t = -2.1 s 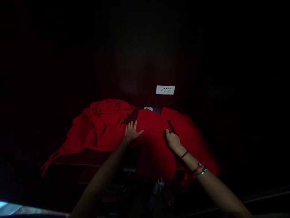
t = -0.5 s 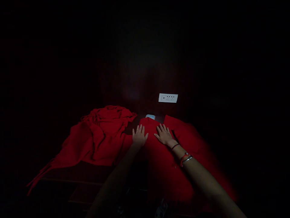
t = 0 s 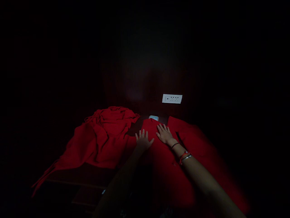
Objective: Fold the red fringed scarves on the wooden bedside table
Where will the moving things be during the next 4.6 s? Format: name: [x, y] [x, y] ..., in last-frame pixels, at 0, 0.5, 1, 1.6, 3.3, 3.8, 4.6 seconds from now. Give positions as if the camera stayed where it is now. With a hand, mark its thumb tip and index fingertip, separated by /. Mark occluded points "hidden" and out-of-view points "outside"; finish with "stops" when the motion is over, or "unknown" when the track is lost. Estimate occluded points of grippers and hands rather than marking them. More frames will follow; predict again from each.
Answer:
red fringed scarf: [159, 146] [159, 145] [159, 148] [158, 152] [151, 152] [158, 149] [171, 154]
left hand: [153, 139]/[146, 131] [153, 139]/[144, 131] [151, 138]/[144, 131] [147, 140]/[142, 134] [121, 143]/[123, 142] [134, 149]/[136, 142] [152, 147]/[153, 138]
right hand: [156, 133]/[158, 126] [159, 133]/[162, 129] [163, 139]/[166, 133] unknown

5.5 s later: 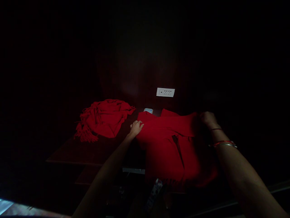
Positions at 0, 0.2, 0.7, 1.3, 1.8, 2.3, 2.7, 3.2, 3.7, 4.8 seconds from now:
red fringed scarf: [165, 134] [165, 135] [162, 135] [161, 137] [161, 135] [158, 135] stops
left hand: [143, 124]/[142, 124] [144, 125]/[144, 125] [142, 125]/[141, 121] [142, 125]/[143, 123] [135, 126]/[137, 125] [136, 122]/[135, 119] [131, 124]/[136, 120] [148, 132]/[145, 125] [143, 126]/[143, 120] [152, 139]/[150, 128]
right hand: [201, 116]/[198, 118] [182, 118]/[180, 115] [169, 117]/[170, 118] [163, 125]/[163, 121] [168, 122]/[169, 122] [162, 122]/[161, 121] [154, 130]/[154, 124] [156, 130]/[160, 124] [169, 120]/[169, 121] [161, 129]/[160, 123]

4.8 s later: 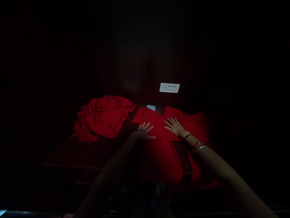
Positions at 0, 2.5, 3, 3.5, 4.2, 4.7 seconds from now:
red fringed scarf: [162, 134] [159, 129] [157, 82] [177, 133] [155, 135] [153, 134]
left hand: [156, 139]/[153, 126] [143, 118]/[137, 114] [128, 111]/[131, 109] [151, 132]/[150, 122] [111, 138]/[119, 127] unknown
right hand: [165, 128]/[164, 121] [160, 114]/[162, 108] [173, 49]/[175, 40] unknown

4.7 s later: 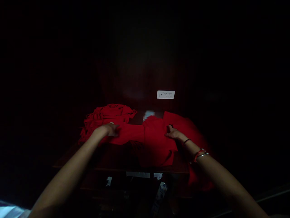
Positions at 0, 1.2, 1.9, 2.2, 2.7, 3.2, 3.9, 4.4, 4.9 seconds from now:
red fringed scarf: [152, 137] [151, 132] [154, 135] [156, 138] [158, 141] [159, 142] [157, 136] [155, 133] [154, 131]
right hand: [166, 135]/[168, 126] [170, 139]/[171, 129] [172, 147]/[173, 134] [176, 150]/[173, 138] [179, 155]/[174, 142] [177, 143]/[173, 140] [159, 134]/[160, 129] [154, 117]/[153, 118] [155, 111]/[154, 112]

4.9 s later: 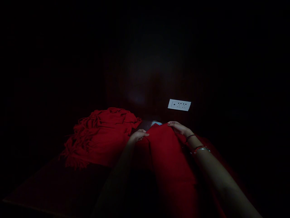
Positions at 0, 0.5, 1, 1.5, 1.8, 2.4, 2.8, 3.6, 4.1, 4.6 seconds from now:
red fringed scarf: [162, 151] [161, 151] [160, 151] [160, 150] [161, 152] [161, 153] [158, 151] [160, 153] [162, 156] [165, 157]
left hand: [149, 134]/[147, 135] [144, 143]/[143, 139] [145, 132]/[146, 134] [143, 132]/[142, 133] [143, 135]/[142, 132] [146, 132]/[145, 128] [143, 134]/[142, 131] [147, 136]/[146, 131] unknown
right hand: [166, 125]/[164, 125] [163, 122]/[161, 119] [157, 123]/[156, 118] [159, 124]/[158, 119] [168, 134]/[166, 131] [164, 131]/[164, 127] [159, 126]/[157, 126] [161, 140]/[163, 133] [165, 148]/[166, 140] [167, 152]/[170, 143]

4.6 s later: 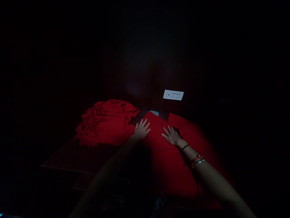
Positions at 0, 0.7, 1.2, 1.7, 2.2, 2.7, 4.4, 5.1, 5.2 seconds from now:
red fringed scarf: [159, 138] [158, 141] [157, 140] [157, 141] [158, 141] [158, 142] [160, 145] stops
left hand: [149, 129]/[149, 123] [150, 136]/[151, 130] [150, 134]/[148, 127] unknown
right hand: [162, 134]/[164, 128] [160, 132]/[164, 127] [159, 129]/[161, 123] [158, 133]/[159, 127] [158, 136]/[160, 129] [150, 147]/[154, 137] [162, 140]/[164, 133] [164, 134]/[168, 129] [164, 134]/[169, 129]

